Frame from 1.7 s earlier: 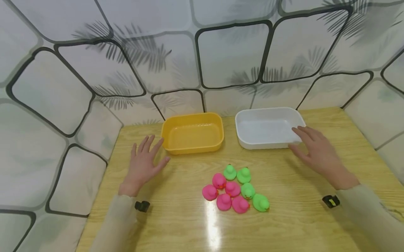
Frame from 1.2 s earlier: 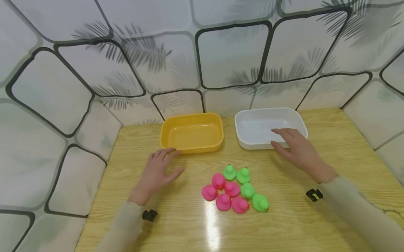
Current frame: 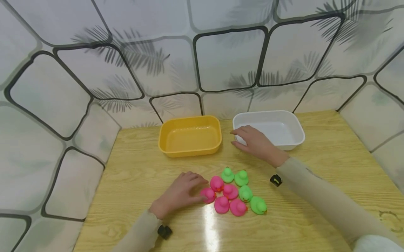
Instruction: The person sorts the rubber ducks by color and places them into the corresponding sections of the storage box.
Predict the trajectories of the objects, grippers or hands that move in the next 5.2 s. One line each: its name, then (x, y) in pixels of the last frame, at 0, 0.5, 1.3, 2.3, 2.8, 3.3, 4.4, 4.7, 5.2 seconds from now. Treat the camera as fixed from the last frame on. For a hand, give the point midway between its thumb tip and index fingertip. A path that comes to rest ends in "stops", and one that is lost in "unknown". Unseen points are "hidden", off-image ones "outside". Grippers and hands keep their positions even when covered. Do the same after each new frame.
pink rubber duck: (208, 195) (209, 196) (206, 193) (192, 159) (185, 142) (180, 138) (178, 144) stops
left hand: (208, 191) (211, 195) (207, 194) (192, 159) (185, 142) (181, 137) (179, 137) (181, 140) (191, 154)
right hand: (232, 138) (224, 138) (220, 137) stops

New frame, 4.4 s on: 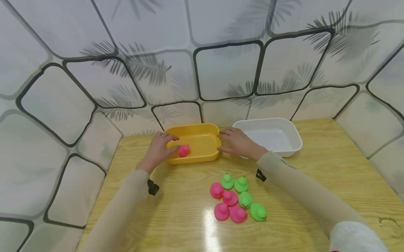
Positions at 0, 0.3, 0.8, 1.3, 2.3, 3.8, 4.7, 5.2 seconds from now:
pink rubber duck: (222, 211) (222, 211) (222, 211) (222, 211) (222, 211) (213, 212) (200, 184) (198, 169)
left hand: (180, 143) (182, 146) (191, 160) (201, 175) (219, 208) (214, 210) (202, 182) (199, 168)

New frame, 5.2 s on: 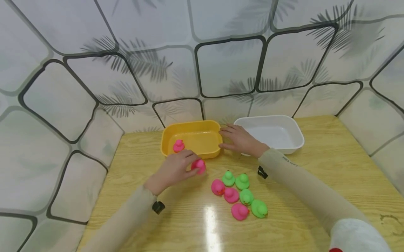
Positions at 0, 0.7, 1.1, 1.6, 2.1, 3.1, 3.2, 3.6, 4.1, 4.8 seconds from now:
pink rubber duck: (199, 167) (193, 147) (191, 140) (190, 136) (190, 135) (196, 133) stops
left hand: (200, 166) (194, 147) (192, 140) (192, 136) (192, 135) (195, 148) (197, 151) (203, 162) (212, 176) (219, 188)

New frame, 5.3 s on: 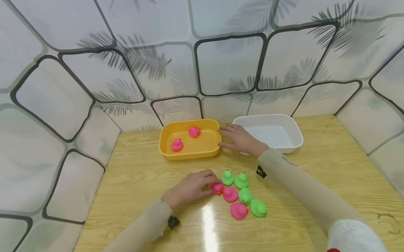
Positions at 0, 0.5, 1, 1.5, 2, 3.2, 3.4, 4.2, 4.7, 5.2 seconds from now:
pink rubber duck: (217, 187) (217, 188) (214, 187) (209, 183) (202, 170) (191, 140) (190, 137) (186, 132) (188, 134) (186, 151)
left hand: (219, 188) (219, 188) (215, 187) (210, 183) (202, 171) (192, 139) (191, 137) (187, 133) (188, 134) (188, 141)

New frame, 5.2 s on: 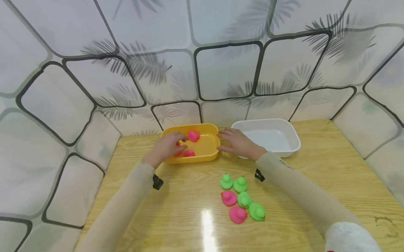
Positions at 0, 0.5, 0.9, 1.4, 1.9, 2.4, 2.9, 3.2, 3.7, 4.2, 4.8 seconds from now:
pink rubber duck: (229, 198) (229, 198) (229, 198) (229, 198) (229, 198) (229, 198) (230, 198) (229, 198) (229, 198) (226, 197) (218, 186)
left hand: (188, 144) (193, 155) (201, 164) (209, 175) (216, 184) (224, 193) (227, 196) (228, 196) (228, 197) (226, 196) (217, 185)

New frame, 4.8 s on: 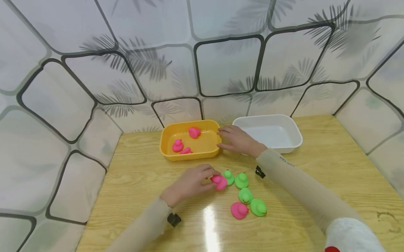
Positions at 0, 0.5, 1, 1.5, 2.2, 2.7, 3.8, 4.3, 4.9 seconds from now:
pink rubber duck: (219, 182) (215, 174) (211, 166) (209, 157) (202, 147) (195, 137) (193, 145) stops
left hand: (218, 181) (214, 173) (210, 165) (207, 156) (201, 145) (193, 136) (192, 137) (196, 143) (209, 162)

